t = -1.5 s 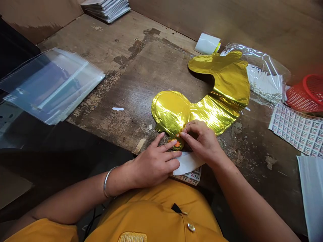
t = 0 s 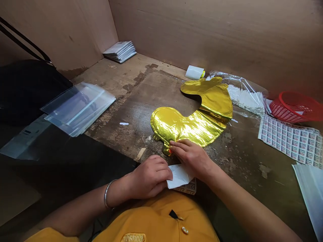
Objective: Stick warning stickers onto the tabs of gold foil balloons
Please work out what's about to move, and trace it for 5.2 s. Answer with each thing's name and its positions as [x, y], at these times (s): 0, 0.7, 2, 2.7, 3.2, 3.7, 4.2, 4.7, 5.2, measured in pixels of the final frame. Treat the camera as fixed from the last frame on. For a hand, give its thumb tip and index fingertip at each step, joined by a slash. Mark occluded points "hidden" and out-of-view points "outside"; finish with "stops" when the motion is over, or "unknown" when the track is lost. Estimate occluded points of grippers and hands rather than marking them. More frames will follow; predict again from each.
sheet of CE warning stickers: [181, 179] [181, 175] [186, 172] [187, 172] [189, 179] [201, 181] [201, 188] [193, 188] [197, 183]
gold foil balloon: [188, 128] [187, 127] [189, 124] [217, 89] [212, 96] stops
left hand: [167, 180]/[172, 181] [166, 174]/[171, 175] [172, 164]/[174, 166] [169, 166]/[176, 167] [175, 151]/[174, 154] [176, 157]/[170, 149] [174, 167]/[171, 150] [184, 177]/[184, 167] [185, 171]/[184, 165]
right hand: [174, 152]/[169, 150] [181, 142]/[179, 145] [181, 139]/[178, 135] [238, 75]/[239, 79] [243, 173]/[225, 163] [228, 175]/[223, 167] [227, 178]/[224, 173] [216, 177]/[211, 173] [226, 190]/[238, 177]

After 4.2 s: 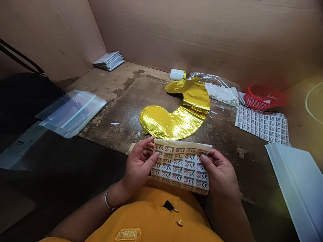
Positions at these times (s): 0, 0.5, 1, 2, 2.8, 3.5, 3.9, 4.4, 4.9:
sheet of CE warning stickers: [180, 166] [175, 168] [176, 161] [170, 171] [170, 167] [152, 173] [150, 173] [151, 173] [148, 176]
left hand: [157, 152]/[154, 139] [166, 159]/[167, 151] [166, 154]/[165, 149] [159, 152]/[152, 153] [163, 154]/[160, 134] [166, 160]/[166, 162] [165, 161]/[167, 161] [165, 158]/[168, 161] [168, 158]/[165, 163]
right hand: [200, 154]/[200, 153] [192, 155]/[191, 155] [199, 164]/[204, 151] [191, 163]/[189, 162] [187, 159]/[185, 169] [179, 157]/[177, 155] [171, 151]/[169, 152] [173, 154]/[169, 153] [173, 160]/[167, 159]

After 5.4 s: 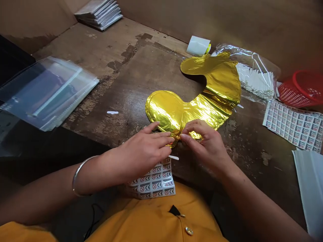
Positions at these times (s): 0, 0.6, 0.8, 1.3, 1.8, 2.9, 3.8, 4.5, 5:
sheet of CE warning stickers: [154, 178] [152, 177] [152, 177] [151, 177] [150, 177] [156, 177] [157, 175] [169, 167] [163, 181]
gold foil balloon: [190, 113] [190, 113] [190, 113] [190, 113] [190, 113] [188, 112] hidden [219, 76] [219, 76]
left hand: [166, 152]/[166, 154] [164, 153]/[165, 155] [164, 153]/[165, 155] [164, 153]/[164, 155] [162, 152]/[162, 156] [171, 156]/[171, 154] [172, 156]/[174, 154] [175, 157]/[173, 153] [175, 163]/[173, 164]
right hand: [184, 133]/[184, 135] [176, 129]/[177, 133] [175, 130]/[177, 133] [173, 131]/[175, 133] [179, 147]/[168, 141] [186, 116]/[189, 127] unknown

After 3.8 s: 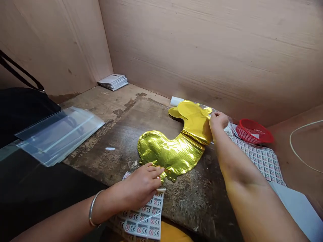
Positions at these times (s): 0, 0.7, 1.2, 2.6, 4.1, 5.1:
sheet of CE warning stickers: [143, 212] [153, 201] [148, 217] [142, 222] [146, 218] [145, 218]
left hand: [158, 190]/[159, 188] [158, 189]/[157, 186] [159, 195]/[157, 198] [159, 198]/[157, 200] [149, 189]/[152, 192] [150, 190]/[153, 193]

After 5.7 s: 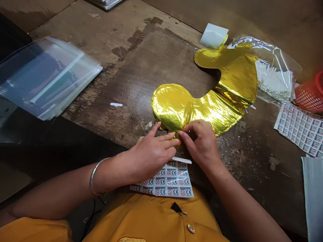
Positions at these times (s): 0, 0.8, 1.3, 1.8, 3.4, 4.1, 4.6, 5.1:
sheet of CE warning stickers: [164, 177] [163, 180] [168, 175] [168, 178] [166, 168] [188, 171] [178, 184] [177, 184]
gold foil balloon: [199, 110] [199, 110] [199, 107] [200, 108] hidden [235, 71] stops
left hand: [168, 153]/[170, 156] [168, 154]/[166, 157] [171, 150]/[171, 149] [173, 154]/[172, 154] [173, 146]/[177, 150] [185, 158]/[182, 153] [183, 165]/[181, 164] [183, 166]/[184, 164]
right hand: [181, 131]/[186, 131] [186, 137]/[179, 134] [191, 124]/[192, 131] [194, 117]/[197, 130] unknown

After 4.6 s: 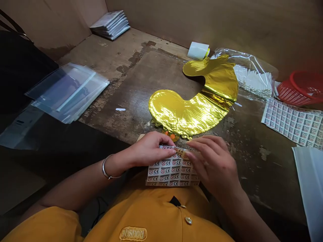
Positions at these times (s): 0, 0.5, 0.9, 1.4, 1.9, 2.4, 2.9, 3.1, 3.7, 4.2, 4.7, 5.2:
sheet of CE warning stickers: [172, 168] [171, 168] [168, 167] [167, 170] [165, 165] [164, 164] [163, 164] [163, 164] [163, 164] [162, 168] [166, 167] [169, 161]
gold foil balloon: [190, 115] [190, 115] [190, 115] [190, 115] [190, 115] [190, 115] [190, 115] [190, 115] [190, 115] [190, 115] [188, 107] [190, 106]
left hand: [176, 153]/[175, 153] [176, 154]/[177, 154] [177, 153]/[174, 154] [176, 151]/[171, 153] [166, 144]/[166, 147] [165, 144]/[164, 146] [164, 144]/[165, 146] [164, 144]/[165, 146] [164, 144]/[165, 146] [162, 148]/[162, 149] [168, 145]/[166, 146] [169, 141]/[166, 143]
right hand: [191, 152]/[189, 145] [185, 150]/[182, 151] [186, 150]/[180, 148] [185, 155]/[179, 151] [196, 131]/[196, 131] [181, 126]/[182, 129] [178, 127]/[179, 131] [177, 127]/[178, 132] [181, 121]/[185, 120] [180, 136]/[173, 132] [184, 116]/[189, 126] [196, 120]/[191, 118]

